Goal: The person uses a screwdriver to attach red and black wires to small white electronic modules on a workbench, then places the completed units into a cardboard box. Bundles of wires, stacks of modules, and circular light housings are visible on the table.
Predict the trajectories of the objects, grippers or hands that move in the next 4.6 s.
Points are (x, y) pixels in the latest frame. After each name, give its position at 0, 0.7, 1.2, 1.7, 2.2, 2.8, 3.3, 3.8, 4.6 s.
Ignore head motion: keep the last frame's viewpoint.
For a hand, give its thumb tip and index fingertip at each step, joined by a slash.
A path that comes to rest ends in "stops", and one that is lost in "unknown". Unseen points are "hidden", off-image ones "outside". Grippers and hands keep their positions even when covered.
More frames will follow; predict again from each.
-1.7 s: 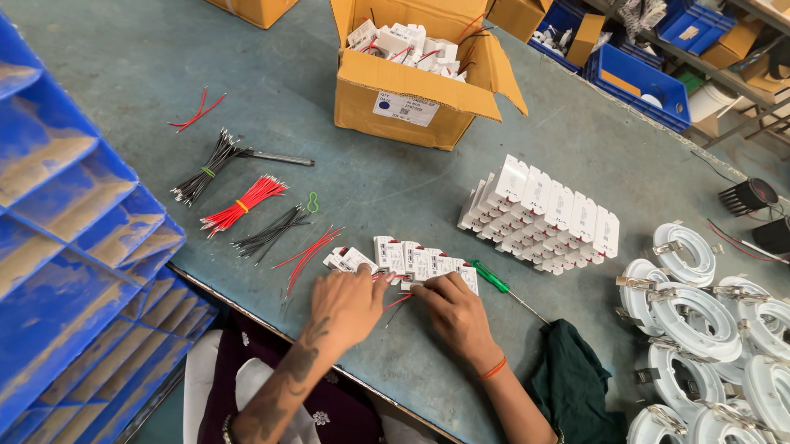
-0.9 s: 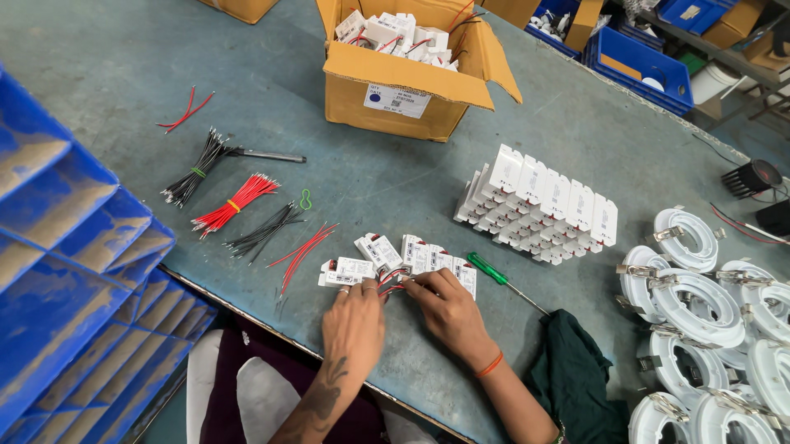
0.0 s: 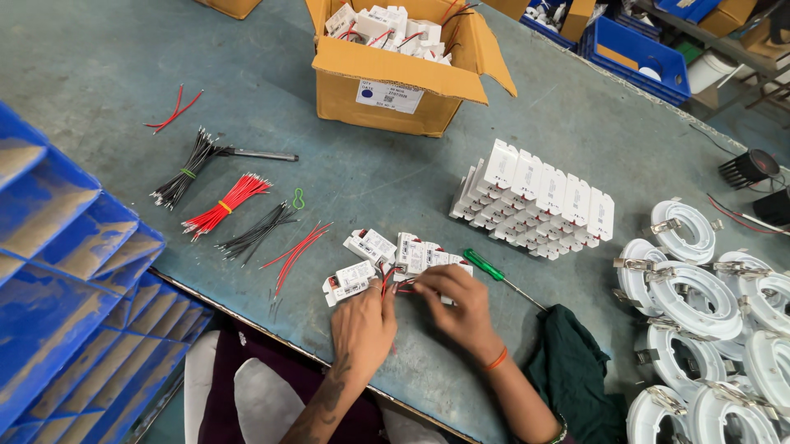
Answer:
bunch of white modules with wires attached: (397, 261) (412, 278) (423, 246) (399, 11) (385, 18) stops
left hand: (391, 290)/(381, 296) (399, 272)/(394, 295) (433, 184)/(425, 211) outside/(415, 4) outside (253, 188)/(250, 183) (446, 173)/(445, 174) (505, 159)/(470, 184) (512, 161)/(468, 183)
right hand: (420, 287)/(420, 279) (481, 253)/(484, 252) (474, 254)/(480, 254) (473, 250)/(480, 251) (462, 255)/(479, 253) (467, 251)/(481, 248) (596, 239)/(605, 234) (600, 212)/(595, 216) (600, 208)/(588, 221)

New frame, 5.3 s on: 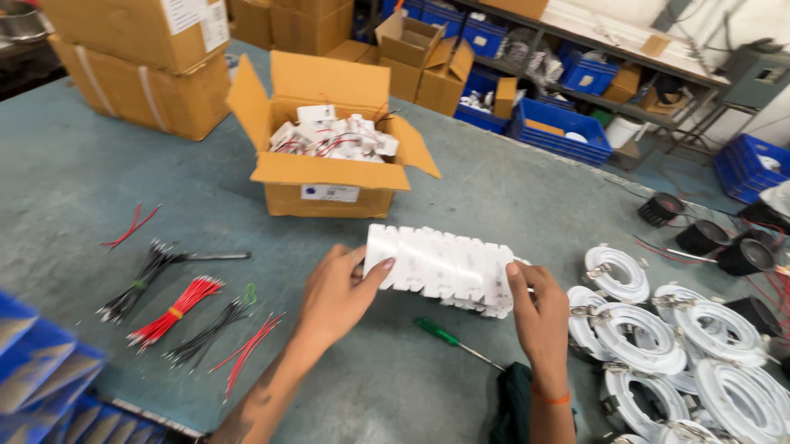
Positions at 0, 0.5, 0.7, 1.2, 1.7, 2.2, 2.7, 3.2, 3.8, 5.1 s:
row of five white modules: (439, 265) (344, 347) (349, 346) (351, 326) (354, 367) (355, 369) (347, 368) (346, 372) (351, 365) (347, 370)
left hand: (387, 266)/(380, 257) (305, 366)/(294, 357) (300, 360)/(288, 360) (305, 343)/(294, 346) (286, 426)/(282, 367) (351, 402)/(323, 331) (359, 403)/(344, 345) (355, 404)/(333, 343) (360, 388)/(340, 333) (359, 379)/(332, 325)
right hand: (513, 267)/(513, 264) (399, 330)/(405, 326) (410, 324)/(414, 327) (420, 293)/(416, 296) (438, 352)/(435, 343) (394, 356)/(399, 325) (368, 407)/(365, 348) (368, 409)/(369, 342) (371, 397)/(371, 342) (368, 395)/(370, 340)

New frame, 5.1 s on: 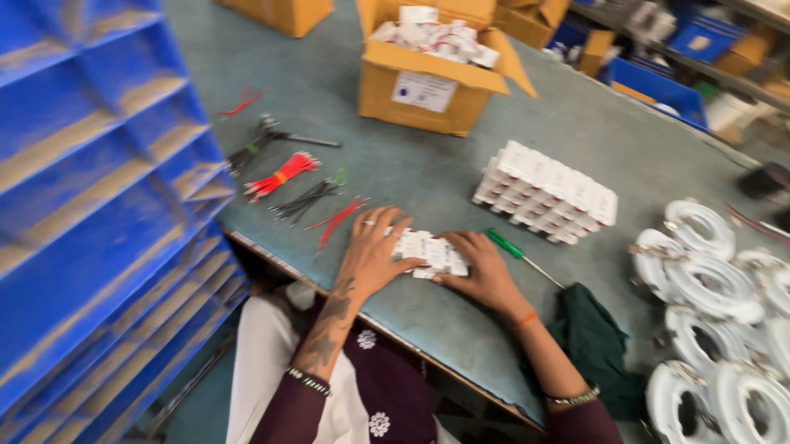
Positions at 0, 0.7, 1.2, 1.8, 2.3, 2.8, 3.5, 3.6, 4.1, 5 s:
small bunch of loose red wires: (337, 220) (337, 220) (337, 220) (337, 220) (337, 220) (337, 220) (351, 211) (351, 212) (348, 212) (343, 209)
left hand: (432, 260)/(415, 210) (280, 323)/(283, 317) (372, 330)/(376, 343) (264, 256)/(260, 263) (301, 292)/(305, 286) (349, 222)/(334, 206) (344, 221)/(336, 219) (352, 224)/(336, 219) (343, 223)/(336, 220) (336, 222)/(336, 217)

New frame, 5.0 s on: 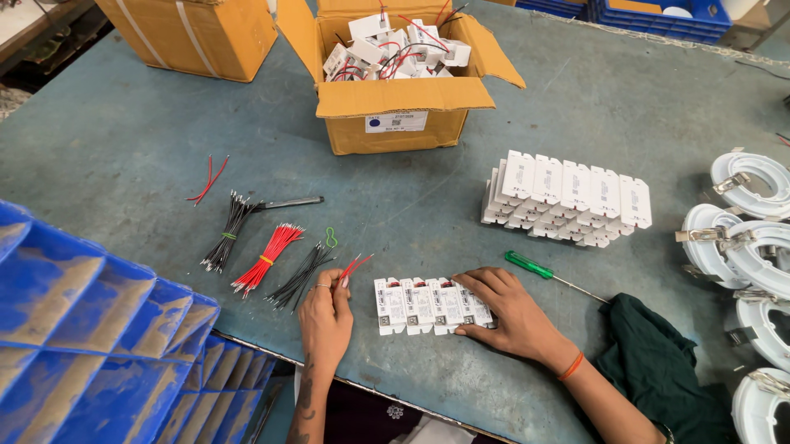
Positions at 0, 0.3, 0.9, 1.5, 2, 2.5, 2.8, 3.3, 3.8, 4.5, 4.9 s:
small bunch of loose red wires: (347, 273) (279, 267) (273, 250) (268, 235) (304, 235) (264, 303) (343, 335) (378, 375) (393, 373) (353, 331) (355, 336)
red wire bundle with yellow band: (267, 260) (267, 260) (281, 239) (288, 253) (349, 253) (418, 257) (408, 235) stops
green-handled screwdriver: (551, 275) (551, 275) (551, 275) (551, 275) (551, 275) (551, 275) (551, 275) (551, 275) (551, 275) (551, 274) (593, 301)
left hand: (344, 282)/(342, 276) (284, 275)/(283, 271) (279, 243)/(275, 243) (283, 227)/(274, 224) (330, 236)/(332, 235) (267, 288)/(278, 288) (346, 315)/(359, 316) (399, 368)/(413, 377) (408, 370)/(422, 375) (368, 325)/(363, 324) (373, 334)/(369, 336)
right hand: (459, 333)/(456, 277) (459, 331)/(457, 276) (459, 332)/(456, 275) (458, 331)/(455, 275) (452, 293)/(450, 238) (418, 276)/(420, 268) (398, 275)/(393, 240) (385, 359)/(363, 325) (409, 372)/(386, 341) (529, 271)/(533, 257) (637, 275)/(602, 290)

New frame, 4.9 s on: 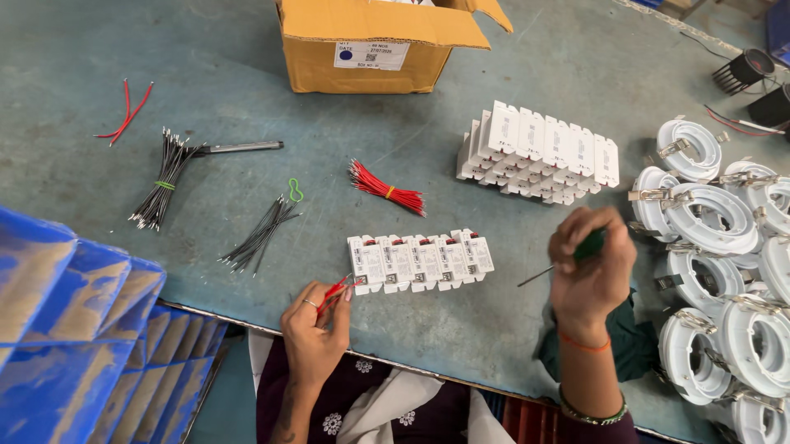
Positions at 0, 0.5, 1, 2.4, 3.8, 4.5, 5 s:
small bunch of loose red wires: (331, 296) (325, 288) (337, 286) (347, 289) (347, 285) (359, 306) (371, 289)
green-handled screwdriver: (570, 255) (497, 292) (442, 296) (385, 280) (385, 279) (426, 280) (429, 281)
left hand: (346, 293)/(341, 295) (344, 290)/(337, 292) (344, 289)/(336, 292) (352, 291)/(347, 292) (352, 288)/(352, 285) (368, 305)/(368, 303) (379, 288)/(375, 284)
right hand: (614, 231)/(578, 246) (535, 254)/(516, 293) (504, 259)/(477, 306) (438, 245)/(425, 288) (434, 238)/(419, 280) (485, 243)/(460, 285) (482, 240)/(462, 283)

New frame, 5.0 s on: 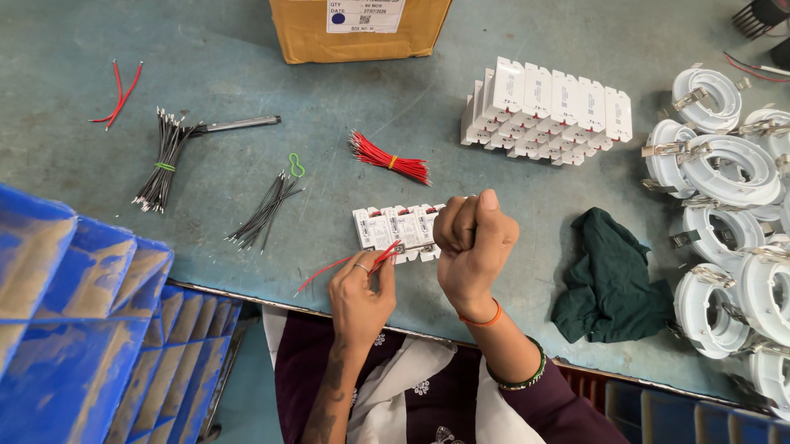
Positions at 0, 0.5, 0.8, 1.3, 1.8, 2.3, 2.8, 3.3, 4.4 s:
small bunch of loose red wires: (381, 259) (384, 262) (385, 263) (391, 262) (391, 260) (352, 290) (399, 264) (404, 268) (412, 264)
green-handled screwdriver: (439, 244) (432, 243) (428, 244) (429, 241) (431, 241) (440, 243) (483, 236) (474, 240) (473, 241)
left hand: (389, 258)/(386, 254) (390, 262)/(387, 259) (387, 265)/(385, 259) (389, 262)/(389, 257) (392, 262)/(390, 253) (355, 291)/(349, 276) (413, 262)/(408, 260) stops
right hand: (492, 199)/(473, 245) (478, 198)/(464, 244) (468, 202)/(458, 246) (473, 197)/(462, 243) (472, 199)/(460, 243) (480, 197)/(465, 241) (538, 190)/(516, 235) (528, 197)/(507, 243) (534, 207)/(508, 252)

